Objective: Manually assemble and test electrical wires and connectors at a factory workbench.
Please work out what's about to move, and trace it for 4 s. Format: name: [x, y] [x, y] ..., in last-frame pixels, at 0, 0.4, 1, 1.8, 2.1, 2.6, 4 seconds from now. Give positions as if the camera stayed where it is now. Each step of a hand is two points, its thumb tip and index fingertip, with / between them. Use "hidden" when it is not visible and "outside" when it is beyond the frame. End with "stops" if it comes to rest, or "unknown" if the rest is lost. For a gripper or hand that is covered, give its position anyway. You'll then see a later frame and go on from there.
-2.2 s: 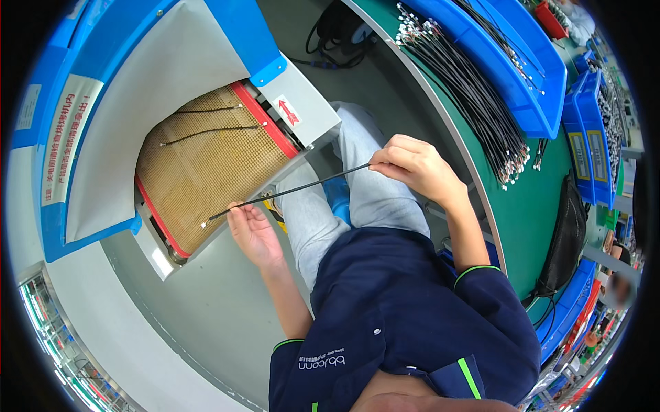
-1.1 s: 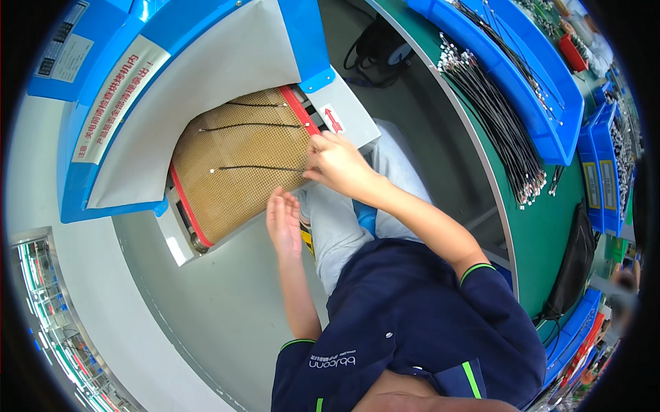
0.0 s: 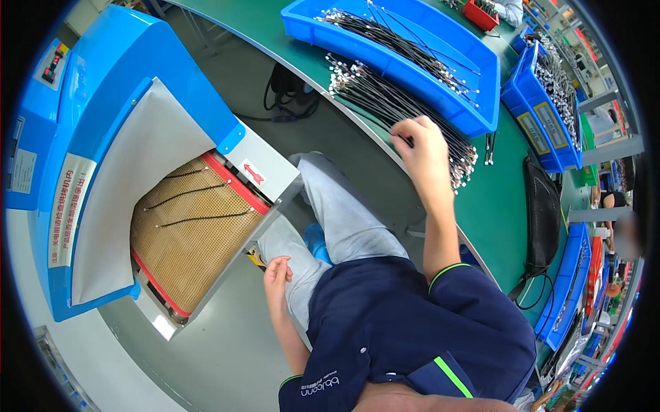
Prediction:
black cable with white connectors: hidden hidden [326, 209] [326, 225] [321, 231] [322, 232] [276, 237]
left hand: [283, 260]/[289, 258] [281, 258]/[287, 255] [247, 251]/[231, 239] [298, 253]/[292, 249] [295, 251]/[290, 243] [293, 252]/[291, 247] [255, 252]/[254, 244]
right hand: [396, 139]/[396, 133] [404, 139]/[413, 137] [352, 209]/[342, 202] [308, 251]/[302, 244] [307, 247]/[302, 240] [307, 248]/[303, 241] [324, 221]/[323, 215]

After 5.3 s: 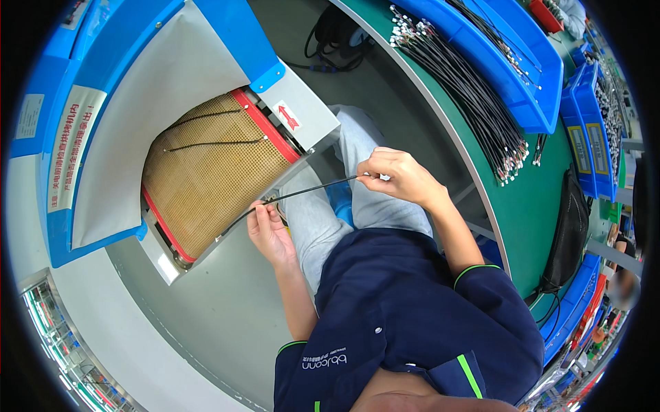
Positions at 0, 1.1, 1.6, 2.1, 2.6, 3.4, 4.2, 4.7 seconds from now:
black cable with white connectors: [299, 193] [226, 186] [219, 161] [229, 154] stops
black cable with white connectors: hidden hidden hidden hidden [461, 110] [413, 139] [364, 180] [359, 184]
left hand: [256, 209]/[259, 205] [263, 203]/[260, 193] [301, 210]/[302, 206] [288, 213]/[289, 209] [285, 211]/[286, 207] [282, 194]/[256, 179] [317, 209]/[316, 202] [322, 213]/[317, 207]
right hand: [362, 181]/[362, 175] [265, 175]/[266, 169] [241, 157]/[245, 152] [384, 89]/[385, 83] [479, 102]/[487, 104] [429, 143]/[430, 135] [336, 205]/[329, 199] [333, 207]/[326, 199]

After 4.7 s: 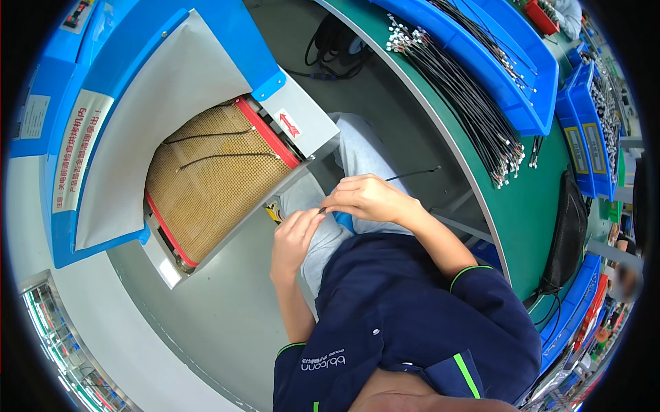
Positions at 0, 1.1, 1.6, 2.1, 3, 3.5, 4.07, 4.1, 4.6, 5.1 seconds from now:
black cable with white connectors: [358, 190] [338, 189] [336, 190] [304, 190] [301, 193] [293, 198] [235, 200] [232, 196] [219, 172] [227, 159]
left hand: [322, 218]/[318, 212] [303, 209]/[299, 202] [306, 201]/[304, 193] [264, 214]/[263, 207] [260, 220]/[259, 213] [258, 219]/[257, 212] [260, 217]/[253, 205] [263, 216]/[256, 204] [286, 226]/[279, 217] [289, 222]/[286, 215]
right hand: [333, 212]/[326, 204] [356, 190]/[352, 182] [331, 199]/[331, 191] [363, 176]/[363, 169] [363, 180]/[367, 175] [366, 184]/[369, 172] [289, 185]/[290, 180] [281, 181]/[283, 176] [241, 167]/[246, 163] [442, 112]/[447, 108]

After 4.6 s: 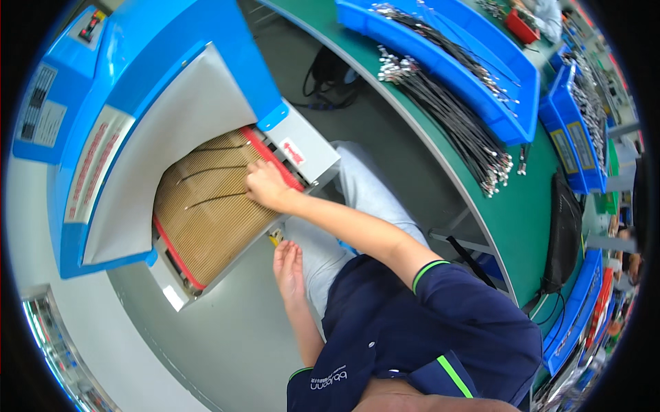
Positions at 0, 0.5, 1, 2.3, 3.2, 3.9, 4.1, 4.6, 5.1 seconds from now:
black cable with white connectors: [229, 196] [223, 173] stops
black cable with white connectors: hidden hidden [450, 114] [364, 212] [362, 212] [351, 218] [351, 218] [350, 218] [351, 206]
left hand: [292, 249]/[285, 240] [295, 245]/[291, 239] [294, 243]/[292, 238] [325, 232]/[319, 227] [331, 237]/[323, 234] [324, 235]/[320, 231] [323, 234]/[320, 230] [326, 237]/[324, 231] [304, 234]/[300, 226]
right hand: [248, 193]/[252, 189] [433, 133]/[437, 129] [460, 130]/[465, 126] [345, 227]/[341, 221] [342, 230]/[336, 225] [341, 229]/[339, 223] [341, 230]/[339, 223] [341, 231]/[338, 224] [358, 210]/[358, 204]

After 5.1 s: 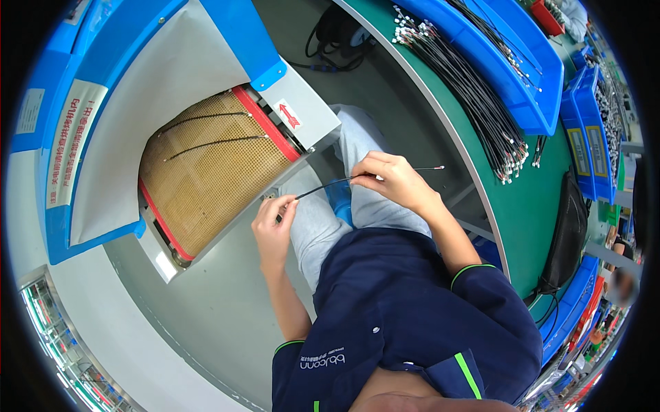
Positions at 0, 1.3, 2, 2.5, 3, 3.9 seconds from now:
black cable with white connectors: [350, 178] [299, 188] [292, 194] [268, 196] [218, 174] [224, 158]
left hand: [297, 206]/[292, 197] [257, 210]/[258, 202] [254, 213]/[255, 206] [248, 209]/[248, 203] [258, 209]/[252, 196] [243, 203]/[244, 200]
right hand: [357, 183]/[358, 176] [365, 170]/[366, 164] [365, 181]/[367, 167] [312, 190]/[313, 182] [257, 169]/[260, 164] [454, 98]/[454, 92]

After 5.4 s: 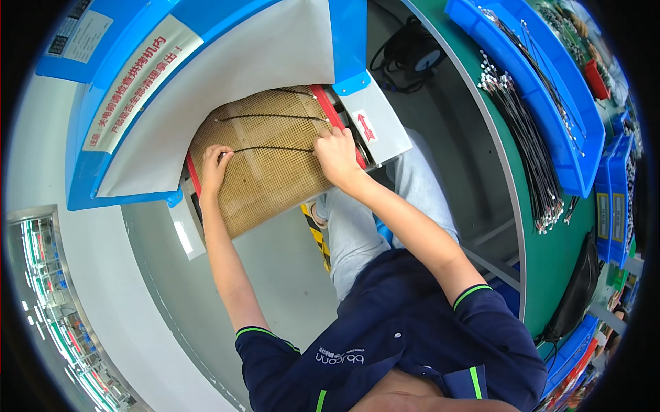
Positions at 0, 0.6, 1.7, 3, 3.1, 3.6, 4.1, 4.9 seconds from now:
black cable with white connectors: [274, 147] [274, 145] [291, 137] [291, 137] [291, 137] [291, 137] [276, 129] [345, 231]
black cable with white connectors: hidden hidden [529, 140] [429, 202] [449, 196] [462, 206] [500, 219] [566, 246]
left hand: [231, 154]/[228, 151] [231, 153]/[229, 150] [283, 218]/[282, 207] [361, 216]/[358, 210] [378, 222]/[374, 215] [351, 203]/[348, 191] [229, 138]/[225, 129] [294, 230]/[290, 231]
right hand: [318, 153]/[323, 148] [321, 149]/[322, 148] [529, 160]/[535, 154] [438, 207]/[438, 201] [415, 218]/[410, 212] [428, 211]/[417, 200] [581, 144]/[585, 135] [313, 245]/[300, 224]

